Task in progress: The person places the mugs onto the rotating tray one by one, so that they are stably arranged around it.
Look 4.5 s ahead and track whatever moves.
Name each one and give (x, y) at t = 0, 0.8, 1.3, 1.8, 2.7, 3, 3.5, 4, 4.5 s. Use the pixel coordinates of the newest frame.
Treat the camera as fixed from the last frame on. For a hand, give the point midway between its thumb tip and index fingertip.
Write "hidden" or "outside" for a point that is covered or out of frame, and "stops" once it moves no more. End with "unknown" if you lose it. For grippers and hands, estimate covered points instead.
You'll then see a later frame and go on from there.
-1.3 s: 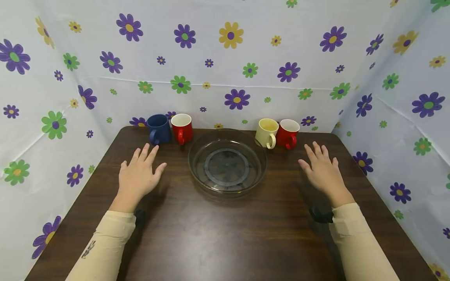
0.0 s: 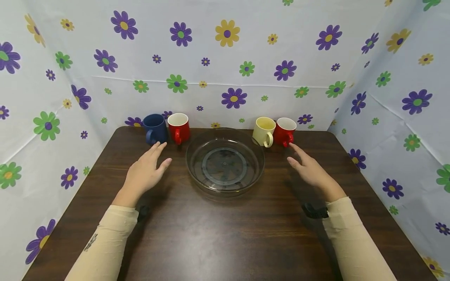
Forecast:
left hand: (166, 151) (180, 154) (184, 157) (187, 158) (185, 155) (161, 139) (142, 134) (146, 132) (150, 135)
right hand: (290, 150) (276, 149) (267, 151) (262, 155) stops

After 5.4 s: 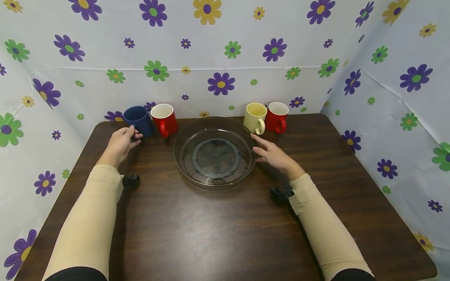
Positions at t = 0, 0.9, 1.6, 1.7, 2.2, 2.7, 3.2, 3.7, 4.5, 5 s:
blue mug: (139, 122) (137, 122) (135, 122) (135, 122) (135, 120) (137, 118) (140, 116) (147, 114) (162, 114) (171, 116)
left hand: (134, 129) (132, 130) (128, 130) (127, 129) (126, 128) (125, 127) (127, 126) (133, 124) (147, 125) (157, 127)

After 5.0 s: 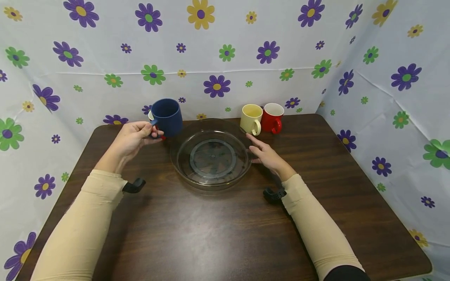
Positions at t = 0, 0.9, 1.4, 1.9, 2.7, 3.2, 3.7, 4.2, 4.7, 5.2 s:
blue mug: (167, 118) (186, 123) (199, 125) (207, 128) (213, 132) stops
left hand: (154, 129) (169, 132) (180, 134) (189, 135) (195, 136) (194, 135) (195, 129) (197, 128) (197, 129) (188, 123)

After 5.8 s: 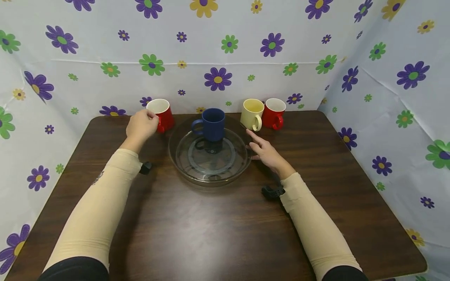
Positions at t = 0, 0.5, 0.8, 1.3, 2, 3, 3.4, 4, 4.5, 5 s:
left hand: (154, 117) (157, 123) (161, 123) (162, 120) (163, 121) (150, 119) (148, 121) (150, 124) (152, 126) (154, 128)
right hand: (249, 137) (248, 137) (248, 138) (249, 141) (248, 144) (248, 144) (248, 145) (247, 148) stops

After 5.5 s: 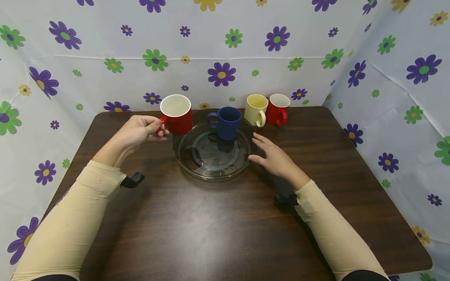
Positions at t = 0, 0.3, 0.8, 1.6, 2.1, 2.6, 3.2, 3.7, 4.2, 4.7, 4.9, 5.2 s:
red mug with white interior: (177, 115) (182, 117) (189, 120) (193, 123) (193, 124) (193, 125) (200, 125) (203, 125) stops
left hand: (162, 126) (166, 128) (174, 130) (178, 132) (178, 132) (179, 132) (183, 132) (187, 132) (189, 131) (192, 131) (190, 131) (188, 130)
right hand: (251, 148) (250, 149) (251, 152) (253, 147) (252, 149) (253, 152) (252, 157) (253, 158) (256, 143) (255, 144) unknown

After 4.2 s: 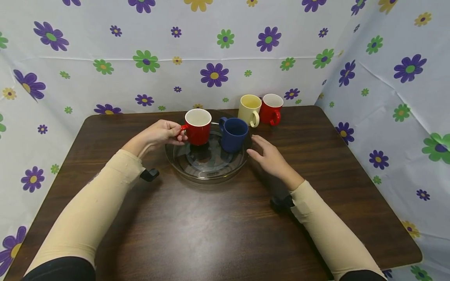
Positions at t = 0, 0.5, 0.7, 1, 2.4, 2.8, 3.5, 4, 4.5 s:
red mug with white interior: (198, 127) (200, 130) (200, 129) (199, 129) (206, 129) (209, 129) (210, 128) stops
left hand: (182, 133) (185, 133) (184, 133) (182, 131) (187, 133) (191, 132) (193, 131) (185, 129) (177, 135)

